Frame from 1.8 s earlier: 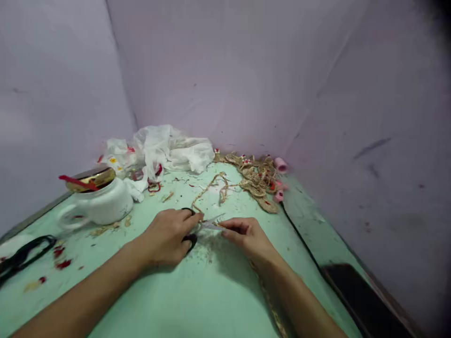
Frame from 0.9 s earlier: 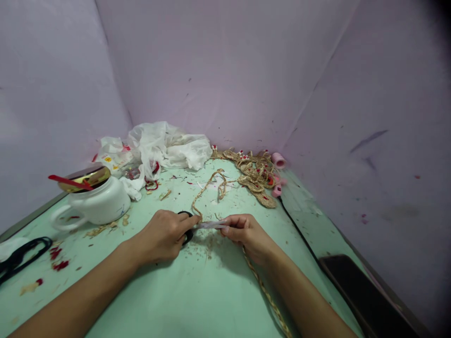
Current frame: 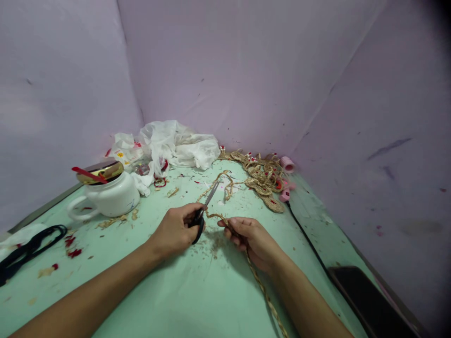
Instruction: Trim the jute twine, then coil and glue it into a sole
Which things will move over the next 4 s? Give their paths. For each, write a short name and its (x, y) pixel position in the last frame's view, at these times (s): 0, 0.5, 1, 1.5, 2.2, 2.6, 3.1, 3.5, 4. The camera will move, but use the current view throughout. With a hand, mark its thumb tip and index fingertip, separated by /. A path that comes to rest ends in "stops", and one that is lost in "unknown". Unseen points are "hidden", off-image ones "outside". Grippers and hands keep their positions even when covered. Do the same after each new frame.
black-handled scissors: (204, 208) (205, 221) (204, 223) (202, 206) (206, 219) (206, 221) (202, 219) (202, 213) (191, 202)
long braided jute twine: (225, 223) (229, 218) (229, 220) (231, 222) (230, 217) (233, 218) (233, 217) (234, 216) (217, 225)
left hand: (206, 225)/(208, 212) (195, 234)/(205, 214) (190, 236)/(207, 219) (193, 222)/(203, 210) (190, 232)/(206, 214) (189, 228)/(205, 214) (187, 224)/(203, 212) (188, 224)/(203, 212) (202, 207)/(198, 203)
right hand: (227, 219)/(220, 226) (230, 218)/(225, 219) (227, 221)/(222, 225) (231, 214)/(223, 223) (227, 222)/(227, 217) (232, 223)/(229, 216) (233, 223)/(229, 216) (233, 220)/(231, 215) (217, 228)/(213, 226)

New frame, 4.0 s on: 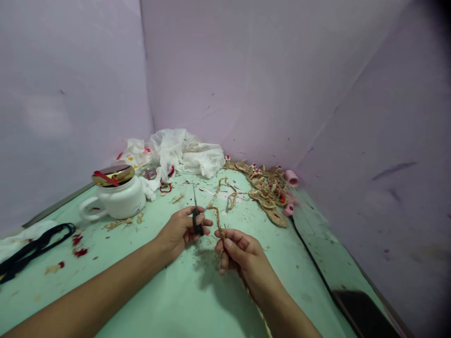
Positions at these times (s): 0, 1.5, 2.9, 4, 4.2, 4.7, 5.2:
black-handled scissors: (196, 209) (199, 187) (217, 228) (215, 226) (209, 213) (211, 218) (215, 229)
long braided jute twine: (221, 235) (206, 243) (238, 236) (237, 228) (236, 227) (231, 226) (242, 221)
left hand: (206, 216)/(203, 211) (212, 199)/(204, 190) (202, 241)/(216, 223) (201, 235)/(218, 222) (200, 225)/(210, 220) (201, 231)/(214, 214) (197, 236)/(217, 222)
right hand: (222, 238)/(217, 236) (204, 262)/(202, 244) (236, 231)/(235, 231) (243, 227)/(235, 221) (238, 234)/(229, 220) (234, 226)/(226, 223) (245, 222)/(240, 216)

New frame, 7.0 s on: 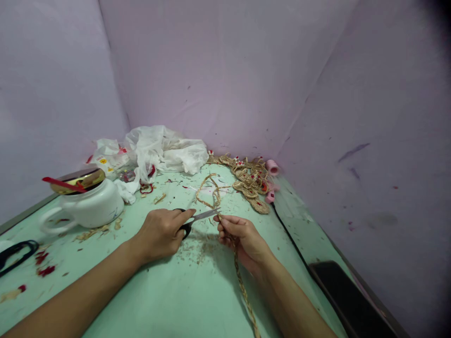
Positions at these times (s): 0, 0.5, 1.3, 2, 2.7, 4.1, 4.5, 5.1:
black-handled scissors: (194, 219) (193, 219) (193, 220) (193, 218) (190, 214) hidden (204, 179) (201, 194)
long braided jute twine: (220, 220) (223, 216) (224, 214) (224, 213) (222, 211) (202, 230) (207, 226) (209, 224)
right hand: (220, 221)/(217, 220) (223, 219)/(220, 218) (224, 217)/(221, 216) (226, 217)/(221, 210) (226, 217)/(221, 210) (203, 233)/(197, 231) (203, 230)/(201, 233) (208, 226)/(208, 227)

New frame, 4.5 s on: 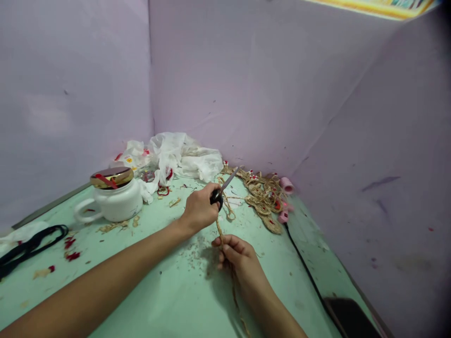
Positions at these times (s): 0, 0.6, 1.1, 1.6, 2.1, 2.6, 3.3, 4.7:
black-handled scissors: (221, 190) (216, 203) (211, 231) (211, 233) (210, 232) (205, 213) hidden (215, 233)
long braided jute twine: (221, 238) (223, 235) (228, 229) (227, 232) (228, 236) (223, 235) (222, 235) (231, 233)
left hand: (217, 202)/(221, 189) (212, 210)/(215, 203) (199, 244)/(212, 229) (196, 242)/(214, 228) (195, 239)/(213, 231) (216, 226)/(210, 213) unknown
right hand: (219, 241)/(216, 243) (223, 237)/(221, 238) (229, 235)/(224, 231) (230, 242)/(229, 237) (229, 238)/(225, 238) (223, 241)/(217, 233) (221, 235)/(218, 242) (229, 236)/(225, 232)

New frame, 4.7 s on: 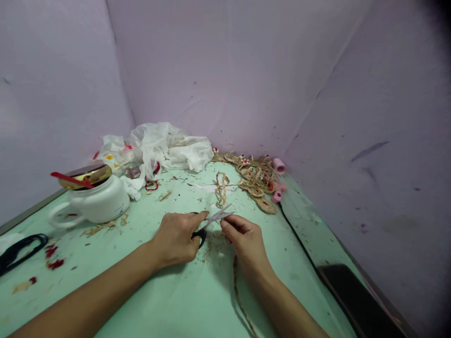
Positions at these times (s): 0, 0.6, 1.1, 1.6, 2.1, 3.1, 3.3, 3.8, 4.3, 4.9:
black-handled scissors: (208, 222) (199, 204) (202, 212) (199, 206) (204, 218) (200, 208) (202, 213) (201, 215) (197, 204) (203, 213)
long braided jute twine: (223, 219) (226, 216) (229, 214) (229, 220) (230, 215) (234, 210) (231, 211) stops
left hand: (195, 236)/(210, 215) (199, 221)/(203, 208) (191, 223)/(201, 204) (191, 219)/(199, 204) (189, 226)/(203, 211) (188, 223)/(200, 205) (189, 226)/(202, 208) (187, 225)/(202, 208) (186, 215)/(199, 203) (191, 224)/(203, 207)
right hand: (221, 222)/(217, 219) (223, 220)/(222, 212) (226, 219)/(224, 203) (226, 216)/(224, 216) (225, 219)/(230, 213) (231, 211)/(229, 209) (230, 214)/(229, 206) (228, 217)/(227, 206) (231, 219)/(229, 204) (233, 221)/(224, 203)

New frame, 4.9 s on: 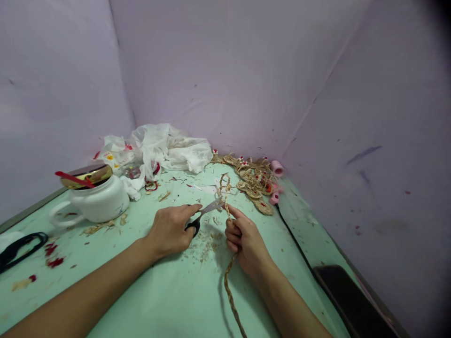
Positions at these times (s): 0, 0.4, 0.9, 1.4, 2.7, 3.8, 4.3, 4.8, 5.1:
black-handled scissors: (202, 213) (201, 215) (200, 216) (203, 216) (203, 218) (198, 209) (210, 220) (200, 209) (204, 217)
long braided jute twine: (228, 213) (225, 215) (226, 215) (224, 218) (220, 222) (206, 233) (212, 236) (223, 225) (223, 221)
left hand: (190, 225)/(201, 207) (188, 226)/(202, 209) (186, 226)/(204, 213) (188, 228)/(204, 208) (185, 229)/(204, 208) (207, 223)/(205, 209) (215, 241)/(208, 205) (200, 226)/(203, 211) (190, 230)/(205, 210)
right hand: (231, 221)/(222, 204) (227, 224)/(219, 210) (229, 224)/(227, 217) (227, 228)/(217, 217) (221, 224)/(212, 219) (204, 237)/(202, 237) (210, 226)/(211, 226) (220, 222)/(220, 218) (220, 223)/(216, 214)

